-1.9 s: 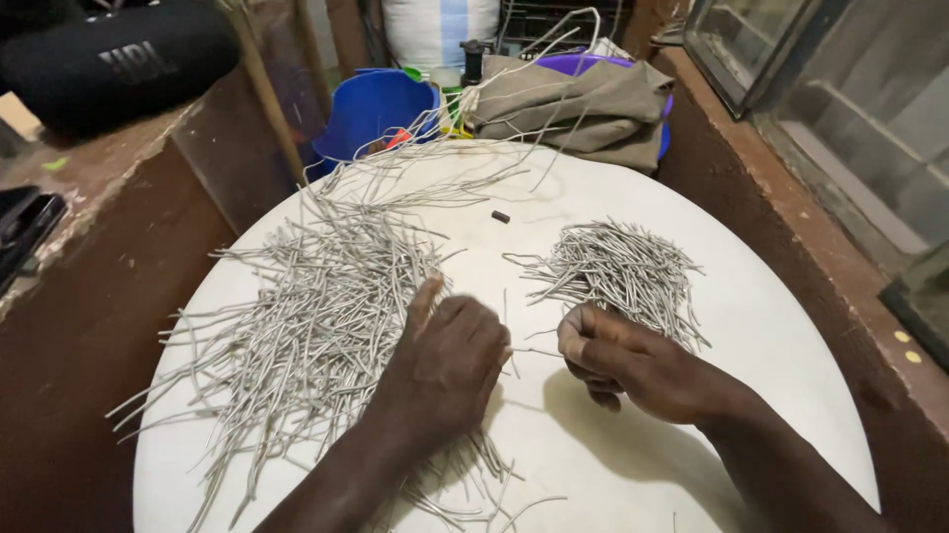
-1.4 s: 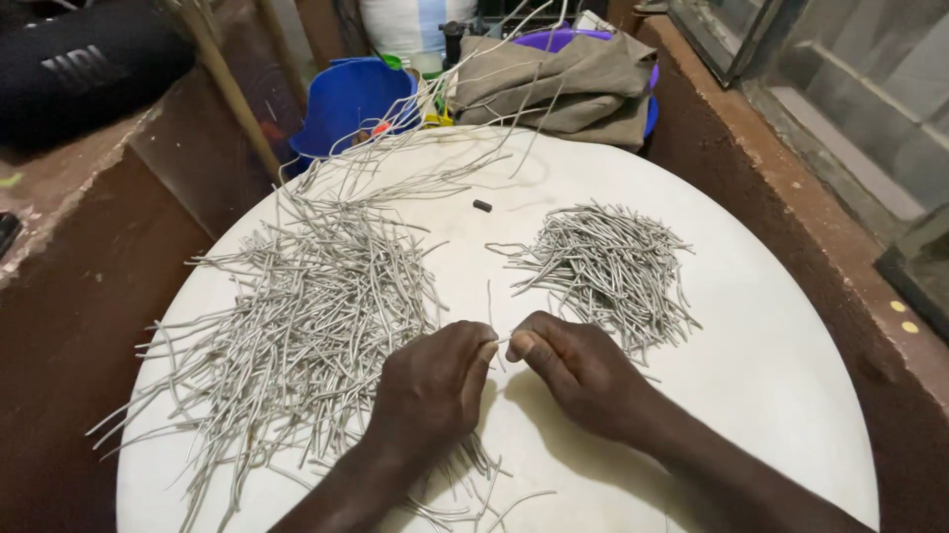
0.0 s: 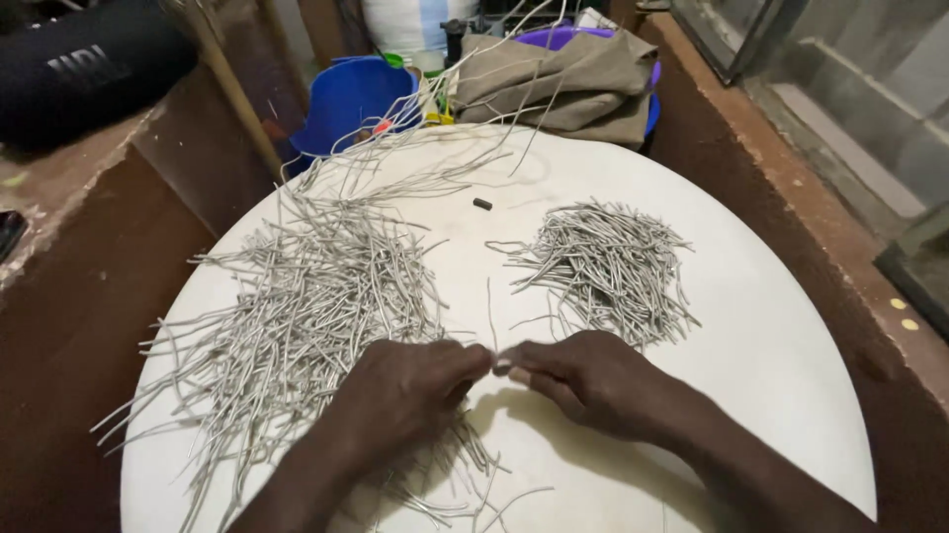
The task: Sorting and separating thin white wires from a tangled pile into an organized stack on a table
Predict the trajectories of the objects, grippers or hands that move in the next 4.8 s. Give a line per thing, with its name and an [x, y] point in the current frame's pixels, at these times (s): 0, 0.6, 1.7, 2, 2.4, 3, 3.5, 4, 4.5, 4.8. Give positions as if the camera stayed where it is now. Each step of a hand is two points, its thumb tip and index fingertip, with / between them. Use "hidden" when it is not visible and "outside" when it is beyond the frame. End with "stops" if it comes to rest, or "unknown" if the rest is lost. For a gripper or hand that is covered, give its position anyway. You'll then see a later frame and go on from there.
thin white wire piece: [494, 360] [509, 388] [503, 326] [526, 315] [655, 259] hidden hidden hidden hidden hidden
thin white wire piece: [661, 523] [661, 523] [661, 523] [661, 523] [661, 523] [661, 523] [661, 523] outside [511, 384] [484, 335]
left hand: [463, 381]/[482, 379] [477, 408]/[487, 395] [498, 371]/[499, 289] [521, 378]/[499, 281] [498, 396]/[506, 377] outside [547, 508]/[564, 510] [515, 403]/[536, 362] [476, 346]/[495, 337] [461, 343]/[476, 344]
right hand: [523, 379]/[500, 363] [540, 401]/[538, 407] [512, 332]/[497, 340] [540, 310]/[527, 318] [661, 251]/[664, 259] [668, 224]/[666, 236] [643, 251]/[637, 259] outside [532, 413]/[545, 398] [531, 337]/[523, 327]

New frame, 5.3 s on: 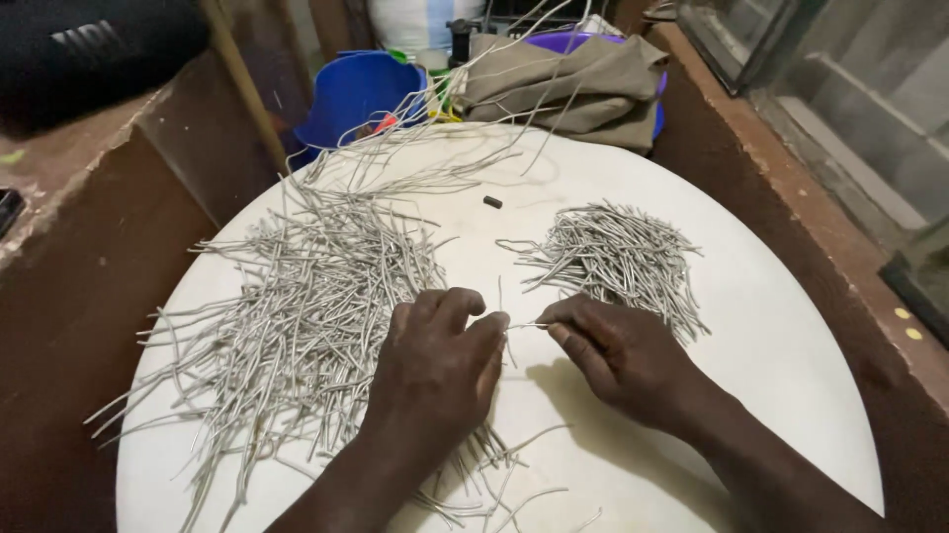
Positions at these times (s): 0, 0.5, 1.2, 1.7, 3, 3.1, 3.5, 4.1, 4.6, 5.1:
thin white wire piece: [523, 326] [514, 330] [529, 330] [525, 335] [535, 334] [528, 337] [533, 337] [532, 341] [560, 341] [664, 267]
left hand: [496, 347]/[501, 320] [493, 328]/[491, 343] [502, 327]/[504, 340] [487, 344]/[491, 353] [497, 329]/[500, 338] [496, 334]/[497, 344] [505, 339]/[499, 340] [507, 342]/[501, 351] [516, 347]/[515, 351] [493, 339]/[497, 318]
right hand: [555, 333]/[542, 325] [536, 345]/[525, 346] [523, 347]/[514, 359] [531, 367]/[523, 338] [511, 360]/[502, 349] [505, 360]/[502, 356] [529, 358]/[510, 347] [511, 369]/[497, 352] [514, 375]/[518, 401] [655, 264]/[646, 275]

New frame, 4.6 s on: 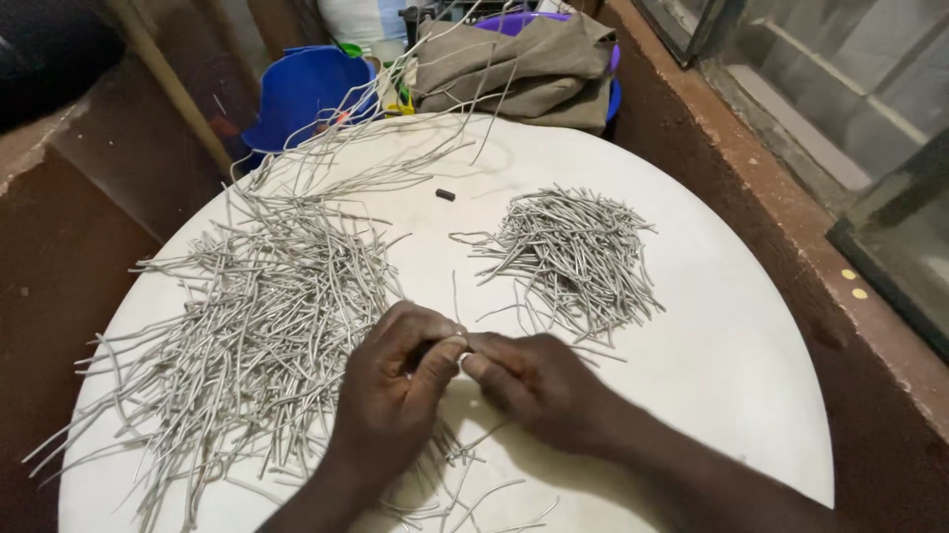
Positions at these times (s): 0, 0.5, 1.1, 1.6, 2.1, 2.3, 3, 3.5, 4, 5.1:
thin white wire piece: [464, 339] [598, 251] hidden hidden hidden hidden hidden hidden hidden hidden
thin white wire piece: [455, 302] [455, 302] [455, 302] [452, 318] [458, 342] [466, 340] [459, 341] [454, 357] [461, 354] [453, 332]
left hand: [456, 344]/[456, 348] [437, 336]/[442, 315] [413, 319]/[422, 304] [427, 332]/[435, 317] [431, 337]/[441, 346] [438, 335]/[440, 339] [445, 350]/[448, 348] [456, 337]/[464, 343] [459, 346]/[472, 347] [420, 323]/[437, 320]
right hand: [459, 371]/[466, 397] [602, 247]/[597, 259] [479, 334]/[498, 360] [500, 331]/[512, 334] [511, 336]/[514, 357] [514, 334]/[507, 369] [476, 360]/[473, 386] [469, 358]/[482, 425] [486, 376]/[475, 403] [481, 344]/[490, 381]

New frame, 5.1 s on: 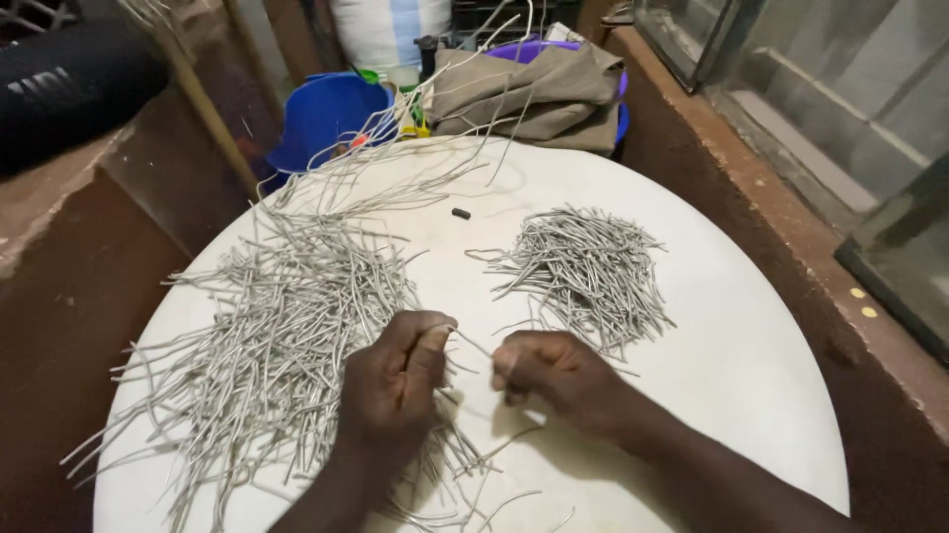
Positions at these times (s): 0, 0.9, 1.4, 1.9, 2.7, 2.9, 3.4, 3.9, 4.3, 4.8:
thin white wire piece: [473, 343] [470, 355] [582, 287] [615, 272] hidden hidden hidden hidden hidden hidden
thin white wire piece: hidden hidden hidden hidden [411, 235] [407, 243] [469, 312] [482, 344] [482, 349] [465, 339]
left hand: [437, 337]/[453, 334] [463, 342]/[471, 331] [438, 330]/[433, 295] [462, 358]/[465, 346] [424, 331]/[434, 317] [427, 322]/[435, 314] [423, 312]/[419, 275] [454, 355]/[457, 356] [458, 360]/[462, 352] [449, 338]/[459, 340]
right hand: [495, 357]/[504, 393] [476, 366]/[472, 371] [582, 286]/[579, 289] [619, 268]/[620, 273] [419, 234]/[419, 226] [408, 248]/[419, 245] [504, 325]/[513, 316] [510, 345]/[518, 364] [506, 350]/[511, 351] [485, 344]/[474, 356]

